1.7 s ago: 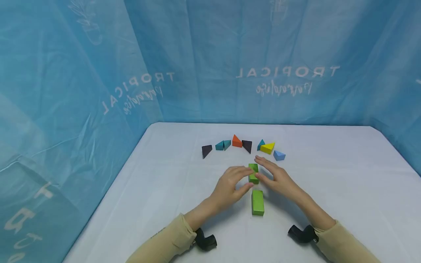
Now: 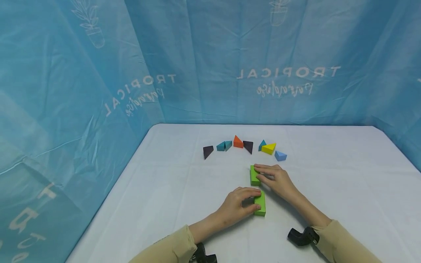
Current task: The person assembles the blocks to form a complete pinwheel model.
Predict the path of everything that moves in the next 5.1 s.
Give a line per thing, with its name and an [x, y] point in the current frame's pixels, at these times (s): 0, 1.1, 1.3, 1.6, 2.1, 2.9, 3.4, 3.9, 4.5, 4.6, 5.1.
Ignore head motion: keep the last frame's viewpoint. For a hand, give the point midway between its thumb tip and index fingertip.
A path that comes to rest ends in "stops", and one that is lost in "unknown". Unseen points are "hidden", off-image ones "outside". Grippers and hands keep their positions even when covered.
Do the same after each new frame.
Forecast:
green rectangular block: [255, 175] [257, 179] stops
light blue triangular block: [280, 156] [280, 156] [280, 156] [280, 156] [280, 156] [280, 156] [279, 155] [279, 155] [262, 161] [260, 163] [258, 164]
right hand: [251, 172] [253, 177] [254, 178] [254, 181] [254, 181] [274, 151] [274, 154] [274, 153] [257, 161] stops

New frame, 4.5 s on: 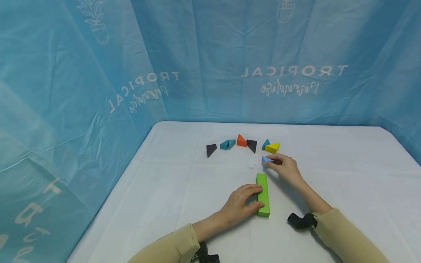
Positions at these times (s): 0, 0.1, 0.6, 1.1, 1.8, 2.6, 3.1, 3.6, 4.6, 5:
light blue triangular block: [266, 161] [263, 163] [262, 163] [259, 168] stops
yellow triangular block: [273, 148] [273, 148] [273, 148] [273, 148] [273, 148] [273, 148] [272, 148] [273, 148] [270, 150] [268, 160]
right hand: [261, 160] [258, 162] [258, 159] [254, 166] [254, 167] [270, 141] [269, 146] [270, 145] [269, 147] [266, 157]

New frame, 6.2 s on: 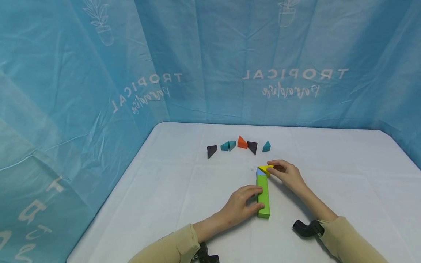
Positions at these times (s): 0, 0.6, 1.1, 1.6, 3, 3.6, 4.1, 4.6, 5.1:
teal triangular block: [266, 147] [266, 147] [266, 147] [266, 147] [265, 146] [266, 147] [265, 150] [264, 154] [262, 157]
right hand: [262, 165] [261, 167] [262, 166] [268, 145] [262, 143] [262, 143] [261, 146] [259, 150] [257, 154]

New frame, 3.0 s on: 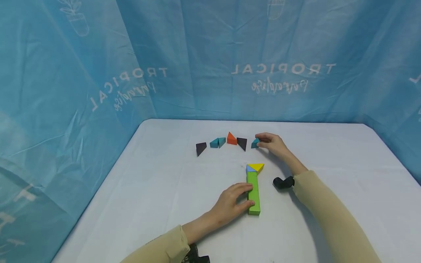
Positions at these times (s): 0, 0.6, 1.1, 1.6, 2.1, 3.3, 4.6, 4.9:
teal triangular block: [255, 143] [256, 143] [254, 147] [254, 151] [252, 154] [251, 160] stops
right hand: [251, 140] [252, 140] [251, 143] [249, 147] [248, 151] [247, 156] stops

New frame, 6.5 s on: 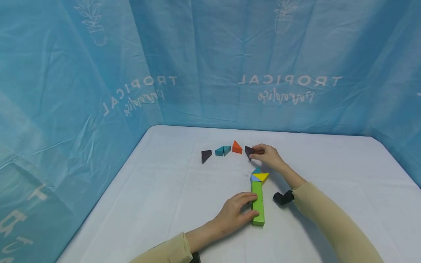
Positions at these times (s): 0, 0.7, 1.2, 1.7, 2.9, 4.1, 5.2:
dark purple triangular block: [250, 152] [251, 153] [249, 156] [251, 158] [253, 165] stops
right hand: [246, 152] [246, 148] [246, 151] [247, 154] [247, 157] [253, 150] [254, 199]

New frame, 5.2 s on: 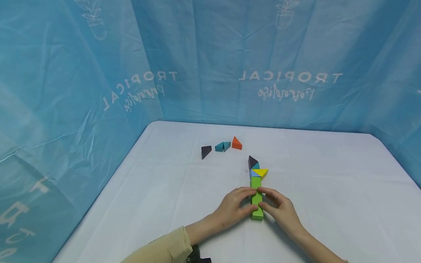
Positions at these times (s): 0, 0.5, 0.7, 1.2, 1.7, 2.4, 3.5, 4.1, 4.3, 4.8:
teal triangular block: [227, 145] [227, 145] [227, 145] [227, 145] [231, 145] [243, 161] [247, 164] stops
left hand: [252, 197] [224, 150] [222, 147] [222, 143] [227, 143] [239, 159] [242, 161] [240, 159] [231, 149] [201, 145]

